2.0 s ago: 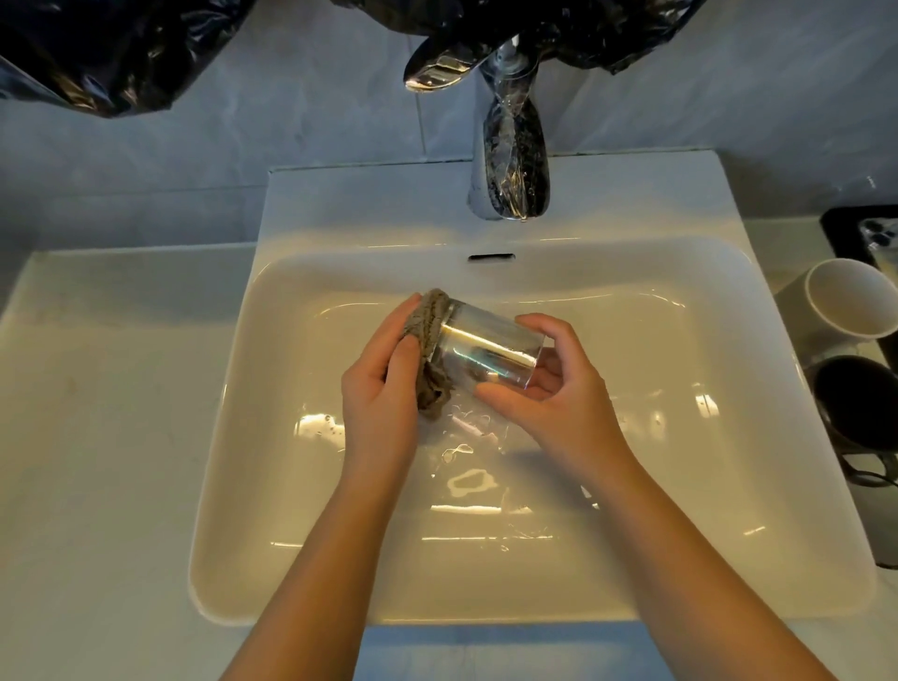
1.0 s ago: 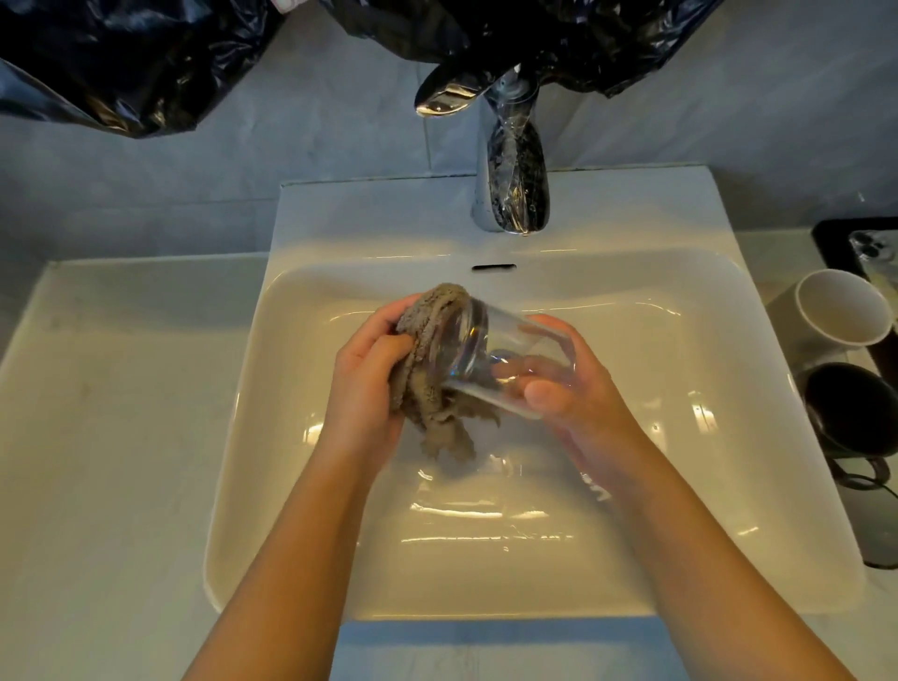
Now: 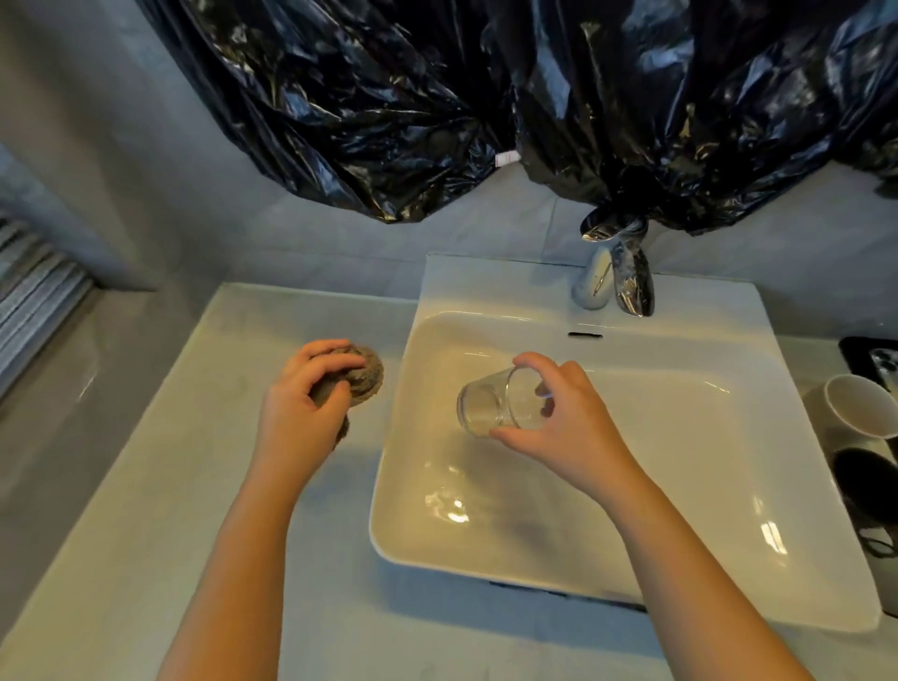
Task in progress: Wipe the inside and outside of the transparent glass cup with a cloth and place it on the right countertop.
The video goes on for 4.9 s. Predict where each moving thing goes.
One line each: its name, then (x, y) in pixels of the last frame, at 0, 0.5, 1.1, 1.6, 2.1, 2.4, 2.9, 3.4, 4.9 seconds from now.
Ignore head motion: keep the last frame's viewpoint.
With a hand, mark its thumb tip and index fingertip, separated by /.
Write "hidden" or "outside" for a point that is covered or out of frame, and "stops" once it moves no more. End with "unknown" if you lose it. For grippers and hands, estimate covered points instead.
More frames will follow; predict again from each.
clear glass cup: (502, 402) (470, 406) (488, 404) (562, 406) (885, 476) outside outside outside outside
gray-brown cloth: (352, 381) (330, 484) (313, 482) (313, 482) (313, 482) hidden hidden hidden hidden
smoky gray glass cup: (884, 579) (884, 579) (884, 579) (884, 579) (884, 579) (884, 579) outside (894, 579) outside
left hand: (337, 385)/(364, 362) (326, 453)/(346, 428) (501, 441)/(479, 362) (569, 462)/(549, 385) (896, 537)/(845, 443) outside outside/(873, 521) outside/(870, 546) outside
right hand: (488, 428)/(508, 359) (459, 435)/(474, 362) (471, 436)/(482, 346) (636, 455)/(629, 435) outside outside outside outside outside

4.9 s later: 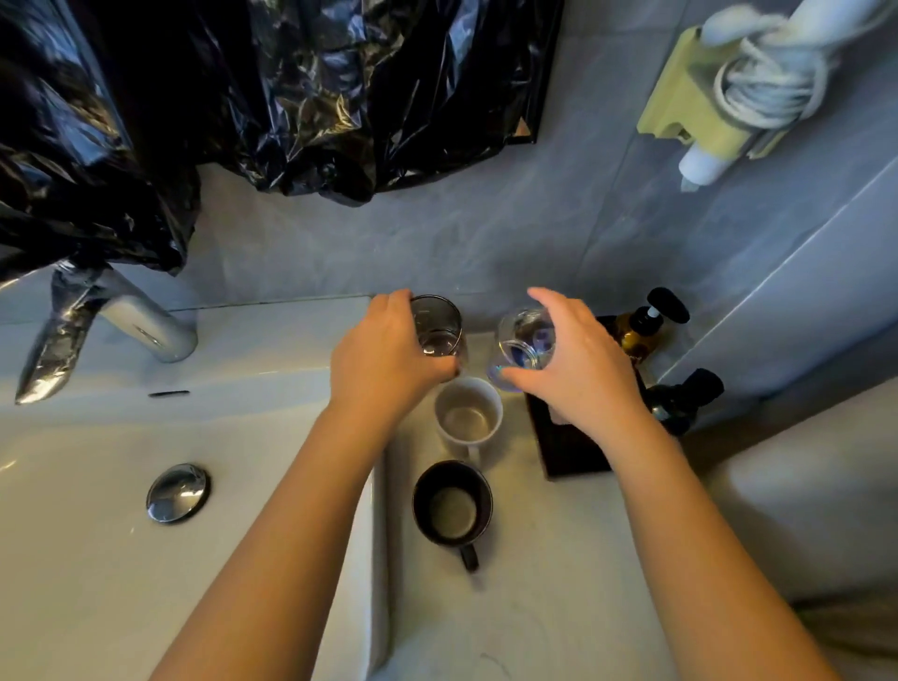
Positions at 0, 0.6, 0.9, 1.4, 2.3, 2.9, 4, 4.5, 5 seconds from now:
clear glass cup: (522, 345) (491, 337) (482, 344) (479, 343) (477, 335) stops
white mug: (469, 414) (469, 414) (469, 414) (469, 414) (469, 414) (469, 414) (509, 439) (497, 419) (484, 380)
black mug: (452, 504) (452, 504) (452, 504) (452, 504) (452, 504) (452, 504) (452, 465) (445, 429) (438, 387)
left hand: (465, 360)/(415, 301) (459, 356)/(431, 313) (454, 359)/(429, 321) (448, 362)/(419, 312) (446, 346)/(405, 329) (457, 399)/(421, 371) (470, 493)/(436, 421) (456, 459)/(424, 398) (448, 414)/(418, 356)
right hand: (496, 369)/(528, 285) (477, 351)/(499, 295) (467, 358)/(489, 302) (464, 360)/(484, 302) (467, 350)/(493, 312) (485, 383)/(511, 344) (492, 464)/(521, 378) (480, 448)/(502, 353) (469, 407)/(503, 319)

